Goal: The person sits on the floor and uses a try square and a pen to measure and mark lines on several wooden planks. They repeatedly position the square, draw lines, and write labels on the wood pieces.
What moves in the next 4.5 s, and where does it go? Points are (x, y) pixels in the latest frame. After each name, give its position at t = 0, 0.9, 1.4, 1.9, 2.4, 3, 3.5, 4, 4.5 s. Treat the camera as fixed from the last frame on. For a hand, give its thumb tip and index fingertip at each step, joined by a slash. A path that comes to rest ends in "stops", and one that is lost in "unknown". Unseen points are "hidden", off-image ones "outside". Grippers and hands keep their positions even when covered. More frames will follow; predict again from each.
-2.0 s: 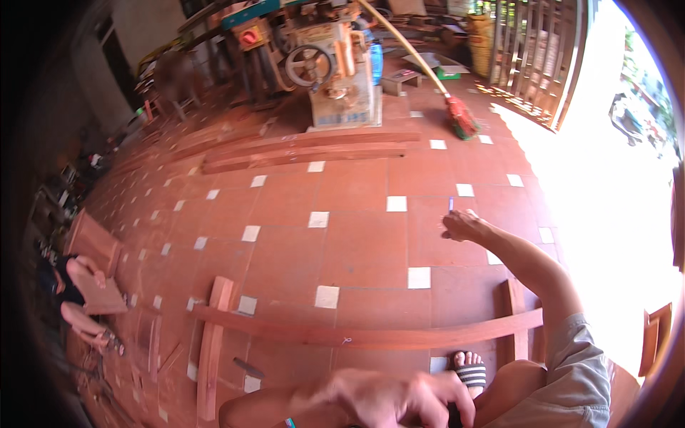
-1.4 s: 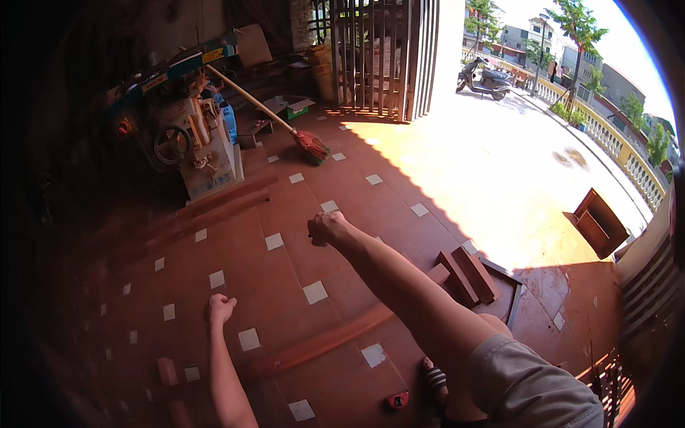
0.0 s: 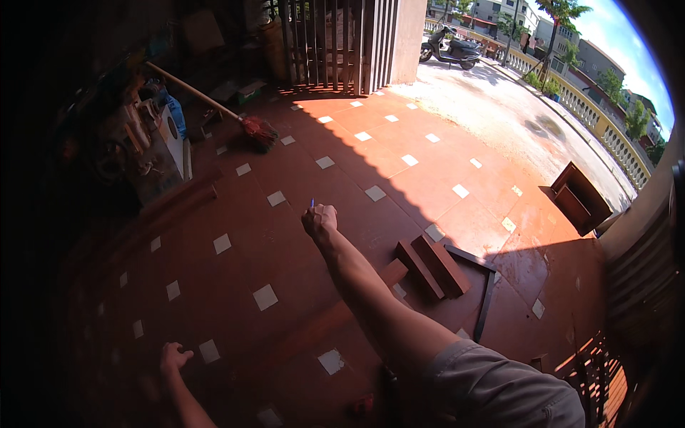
blue ballpoint pen: (312, 207) (303, 219) (250, 286) (285, 328) (292, 328) (297, 328) (293, 321) (285, 320) (325, 283)
long reddish wooden plank with white lettering: (296, 338) (296, 338) (296, 338) (296, 338) (255, 361) (251, 361) (250, 370) (243, 369) (236, 369)
left hand: (191, 356)/(182, 349) (189, 367)/(184, 364) (241, 381)/(235, 368) outside outside outside outside outside outside
right hand: (312, 221)/(314, 225) (305, 238)/(306, 235) (261, 310)/(257, 299) (290, 348)/(280, 330) (305, 351)/(286, 333) (306, 352)/(285, 332) (312, 338)/(285, 324) (304, 339)/(275, 322) (336, 306)/(312, 283)

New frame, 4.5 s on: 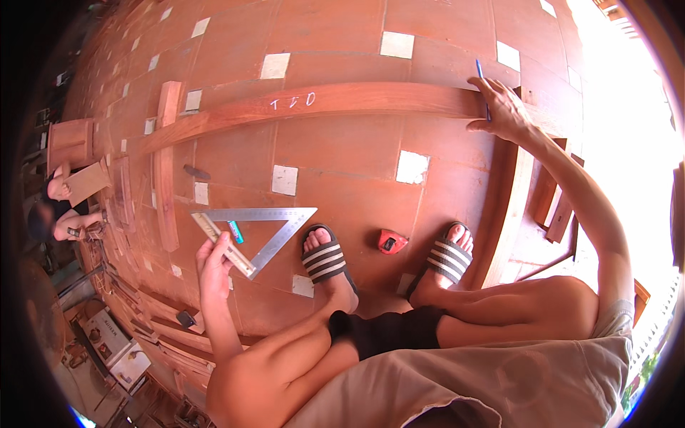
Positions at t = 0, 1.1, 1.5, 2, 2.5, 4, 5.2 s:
blue ballpoint pen: (484, 90) (446, 180) (456, 192) (438, 156) (505, 163) (501, 138) (494, 161)
metal triangular try square: (253, 235) (418, 158) (437, 161) (425, 108) (439, 107) (447, 114) (444, 126)
long reddish wooden plank with white lettering: (291, 103) (347, 90) (316, 95) (311, 140) stops
left hand: (223, 233)/(225, 237) (346, 133)/(354, 158) (308, 114)/(295, 93) (346, 91)/(343, 95) (411, 108)/(416, 93) (421, 108)/(429, 94) (429, 105)/(436, 92)
right hand: (470, 121)/(470, 76) (430, 187)/(434, 169) (433, 179)/(438, 180) (425, 138)/(423, 145) (501, 155)/(490, 142) (483, 124)/(484, 122) (479, 147)/(479, 145)

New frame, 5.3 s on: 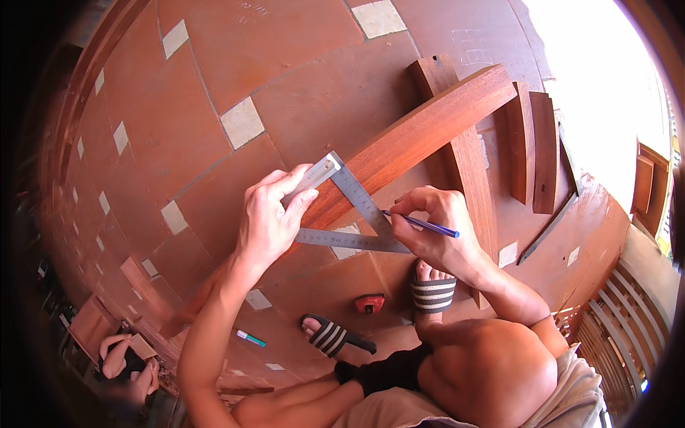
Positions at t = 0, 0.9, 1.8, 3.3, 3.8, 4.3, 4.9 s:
blue ballpoint pen: (422, 224) (345, 280) (226, 336) (201, 326) (209, 334) (209, 336) (196, 327)
metal triangular try square: (338, 212) (183, 379) (197, 322) (192, 322) stops
left hand: (309, 191)/(306, 164) (167, 384)/(157, 374) (184, 313)/(180, 299) stops
right hand: (397, 222)/(398, 213) (255, 272)/(259, 239) (222, 332)/(219, 327) (195, 320)/(194, 316) (203, 326)/(201, 322) (203, 329)/(203, 327) (191, 320)/(190, 317)

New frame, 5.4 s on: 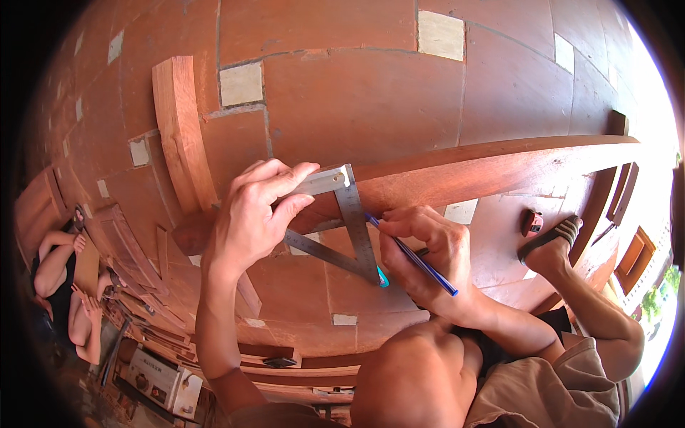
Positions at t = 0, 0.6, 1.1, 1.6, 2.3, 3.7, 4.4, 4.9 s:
blue ballpoint pen: (412, 255) (549, 136) (537, 84) (527, 110) (526, 201) (550, 212) (558, 144) (560, 190)
metal triangular try square: (335, 220) (286, 235) (241, 300) (319, 210) (482, 126) (475, 129) (480, 132) (485, 131)
long reddish wooden plank with white lettering: (497, 171) (504, 156) (502, 95) (485, 104) (492, 103) stops
left hand: (302, 198)/(311, 165) (252, 210)/(246, 174) (195, 287)/(178, 244) (268, 189)/(256, 134) (497, 94)/(486, 65) (485, 96)/(478, 67) (487, 99)/(482, 71) (496, 98)/(486, 69)
right hand: (386, 239)/(382, 226) (534, 184)/(528, 128) (517, 121)/(530, 84) (516, 116)/(526, 112) (532, 176)/(512, 173) (557, 185)/(548, 166) (558, 141)/(549, 125) (561, 185)/(551, 176)

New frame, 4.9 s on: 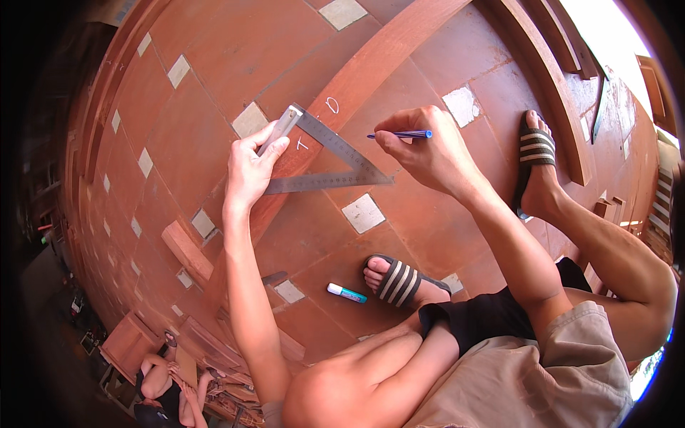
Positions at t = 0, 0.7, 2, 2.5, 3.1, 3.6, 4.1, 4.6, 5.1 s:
blue ballpoint pen: (401, 135) (438, 123) (362, 74) (384, 73) (341, 55) (344, 72) (346, 86) (342, 64) (429, 108)
metal triangular try square: (312, 156) (324, 138) (328, 139) (329, 140) (323, 137) (252, 206) (229, 232) (180, 196) (284, 112)
long reddish wooden plank with white lettering: (316, 127) (316, 127) (316, 127) (316, 127) (315, 123) (312, 123) (337, 138) (302, 126) (297, 123)
left hand: (286, 137)/(279, 120) (301, 117)/(290, 100) (300, 117)/(291, 101) (302, 118)/(292, 104) (297, 118)/(291, 103) (241, 190)/(247, 186) (216, 226)/(210, 208) (169, 236)/(164, 202) (314, 163)/(307, 135)
right hand: (386, 135)/(382, 134) (423, 121)/(420, 119) (342, 80)/(341, 78) (362, 83)/(361, 78) (342, 73)/(333, 63) (359, 122)/(334, 93) (369, 117)/(354, 98) (357, 102)/(322, 64) (399, 128)/(407, 86)

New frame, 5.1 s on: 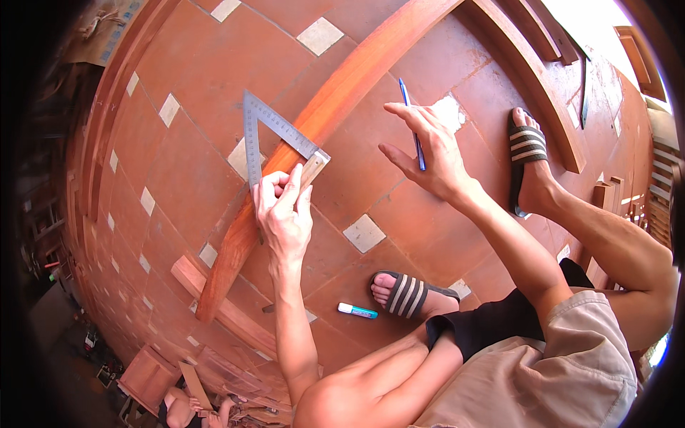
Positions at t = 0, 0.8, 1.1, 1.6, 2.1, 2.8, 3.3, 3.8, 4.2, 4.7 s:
blue ballpoint pen: (413, 124) (415, 126) (369, 112) (325, 118) (366, 144) (414, 145) (412, 130) (354, 89) (356, 101) (347, 95)
metal triangular try square: (274, 144) (276, 144) (275, 143) (278, 143) (276, 142) (293, 118) stops
left hand: (309, 191)/(299, 165) (312, 187)/(301, 161) (308, 187)/(301, 162) (307, 187)/(302, 162) (308, 188)/(301, 162) (326, 163)/(318, 135) stops
right hand: (387, 148)/(389, 106) (391, 128)/(389, 99) (340, 101)/(334, 104) (305, 121)/(305, 122) (351, 149)/(351, 145) (399, 145)/(398, 145) (396, 131)/(391, 130) (332, 93)/(330, 93) (341, 106)/(341, 103) (329, 101)/(329, 98)

